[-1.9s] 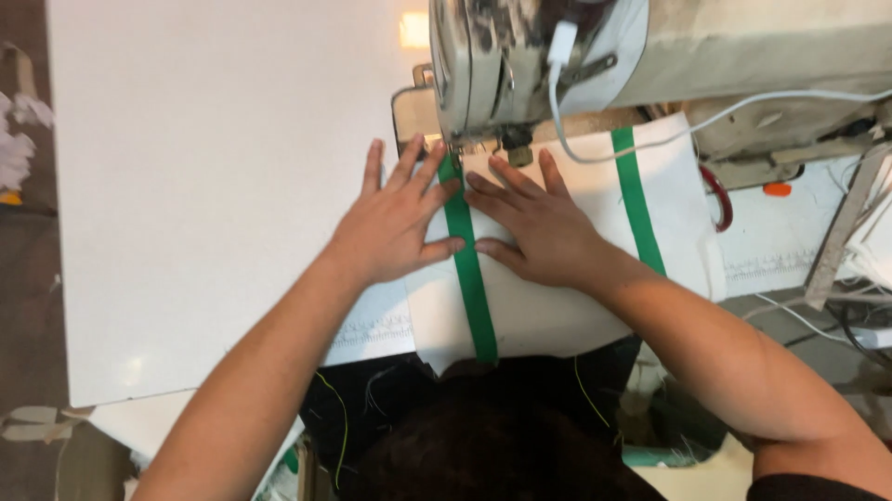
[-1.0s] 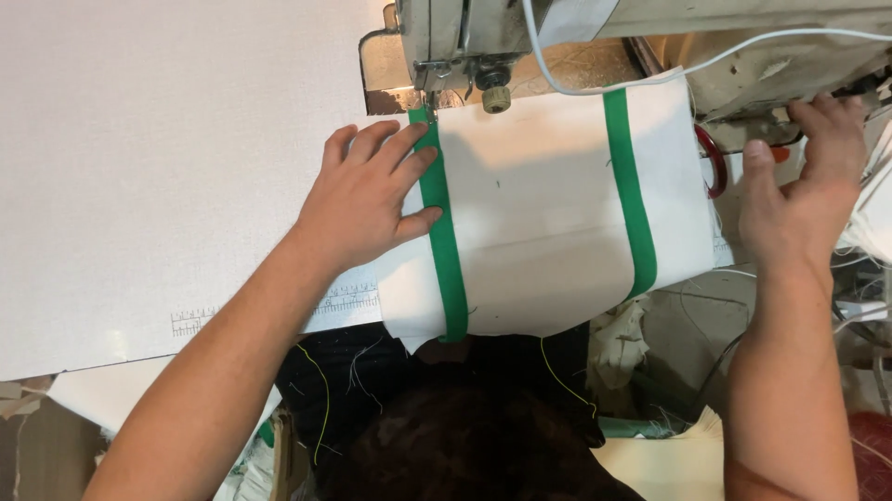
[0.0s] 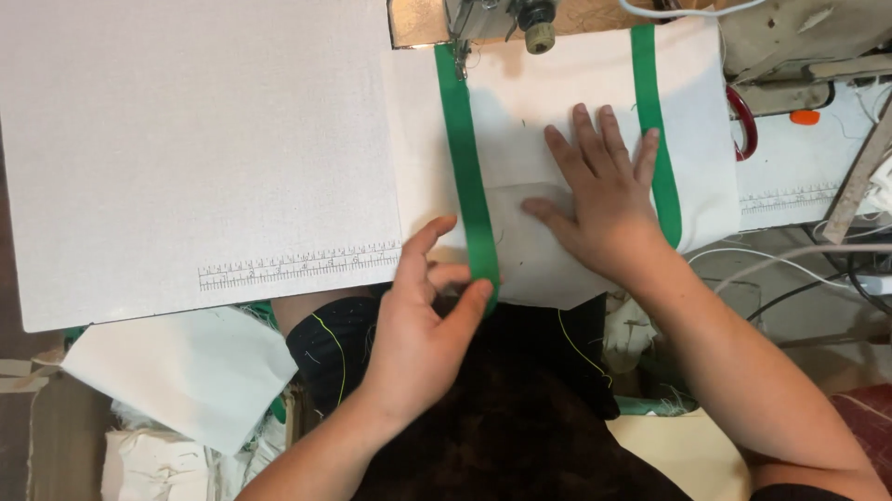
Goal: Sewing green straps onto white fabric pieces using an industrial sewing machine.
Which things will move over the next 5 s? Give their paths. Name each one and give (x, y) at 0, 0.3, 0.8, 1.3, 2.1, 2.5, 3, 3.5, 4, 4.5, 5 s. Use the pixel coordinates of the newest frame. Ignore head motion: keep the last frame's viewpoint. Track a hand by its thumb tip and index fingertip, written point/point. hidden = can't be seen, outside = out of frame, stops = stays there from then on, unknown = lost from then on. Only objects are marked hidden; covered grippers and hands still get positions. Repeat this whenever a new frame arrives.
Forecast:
white fabric piece: (557, 167) (553, 163) (558, 163) (556, 163) (550, 144) (560, 143) (562, 147) (568, 143) stops
green strap: (471, 188) (478, 190) (461, 189) (460, 181) (459, 162) (466, 153) (467, 152) (454, 125) stops
red-handled scissors: (739, 111) (739, 111) (739, 111) (739, 111) (739, 111) (739, 111) (729, 117) (754, 154) (552, 259) (436, 123) (433, 115)
left hand: (483, 286)/(453, 228) (433, 277)/(426, 208) (444, 154)/(444, 143) (457, 196)/(448, 131) (459, 135)/(439, 69) outside outside outside outside outside outside
right hand: (525, 205)/(543, 139) (482, 221)/(475, 208) (482, 231)/(455, 227) (478, 246)/(467, 185) (477, 189)/(464, 123) (703, 136)/(740, 112) (728, 155)/(731, 129) (753, 184)/(765, 192) (590, 295)/(563, 315) (455, 123)/(419, 193) (444, 127)/(419, 193)

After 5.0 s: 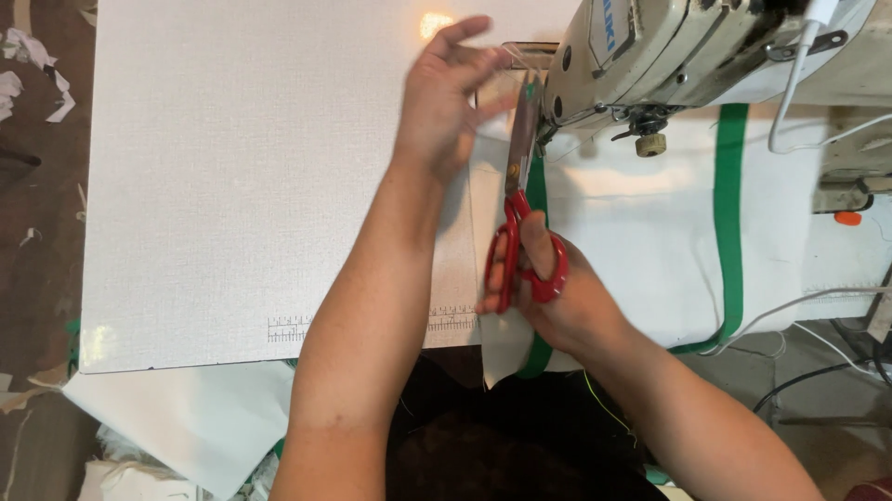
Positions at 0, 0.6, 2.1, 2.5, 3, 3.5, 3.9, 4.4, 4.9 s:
white fabric piece: (638, 230) (638, 230) (640, 213) (637, 210) (628, 204) (618, 202) (609, 187) (585, 187) (588, 174)
green strap: (538, 195) (538, 195) (606, 285) (579, 253) (552, 244) (549, 236) (545, 223) (542, 225) (547, 207)
red-handled scissors: (517, 195) (520, 194) (775, 189) stops
loose piece of thread: (514, 57) (470, 52) (221, 57) stops
left hand: (498, 51)/(484, 24) (458, 33)/(447, 11) (640, 444)/(624, 453) (482, 185)/(517, 152) (537, 227)/(533, 159) (543, 262)/(524, 194) (540, 228)/(521, 155) (542, 236)/(520, 159) (547, 222)/(523, 139)
right hand: (540, 214)/(497, 267) (544, 210)/(502, 259) (604, 295)/(607, 258) (607, 289)/(576, 262) (575, 304)/(549, 288) (555, 303)/(547, 236) (549, 278)/(540, 199) (595, 181)/(625, 122) (588, 193)/(610, 166)

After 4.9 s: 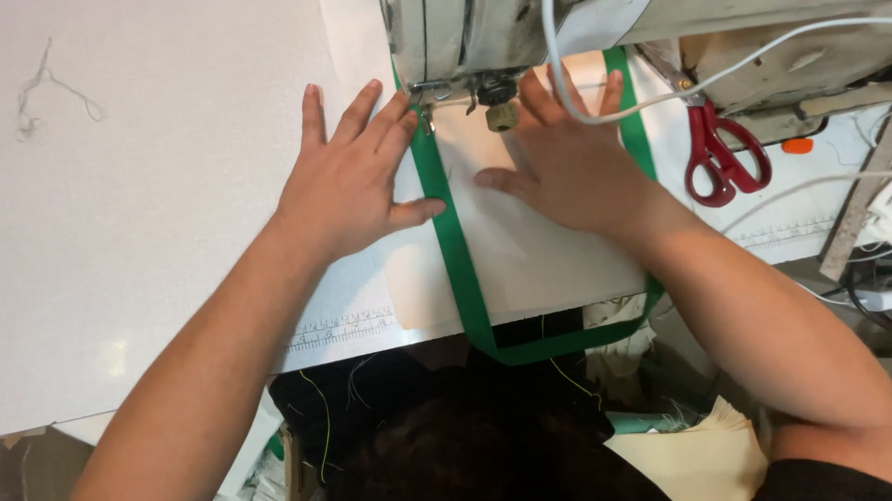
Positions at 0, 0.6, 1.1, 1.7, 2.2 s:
white fabric piece: (502, 139) (531, 143) (518, 131) (526, 141) (533, 150)
green strap: (436, 192) (448, 231) (448, 228) (448, 238) (448, 238)
red-handled scissors: (698, 109) (731, 187) (726, 146) (774, 294) (774, 294)
left hand: (446, 206)/(411, 115) (479, 288)/(449, 192) (477, 291)/(447, 196) (477, 297)/(443, 194) (448, 300)/(419, 221)
right hand: (486, 167)/(517, 128) (718, 242)/(746, 221) (675, 150)/(682, 158) (682, 158)/(669, 109) (475, 306)/(458, 252)

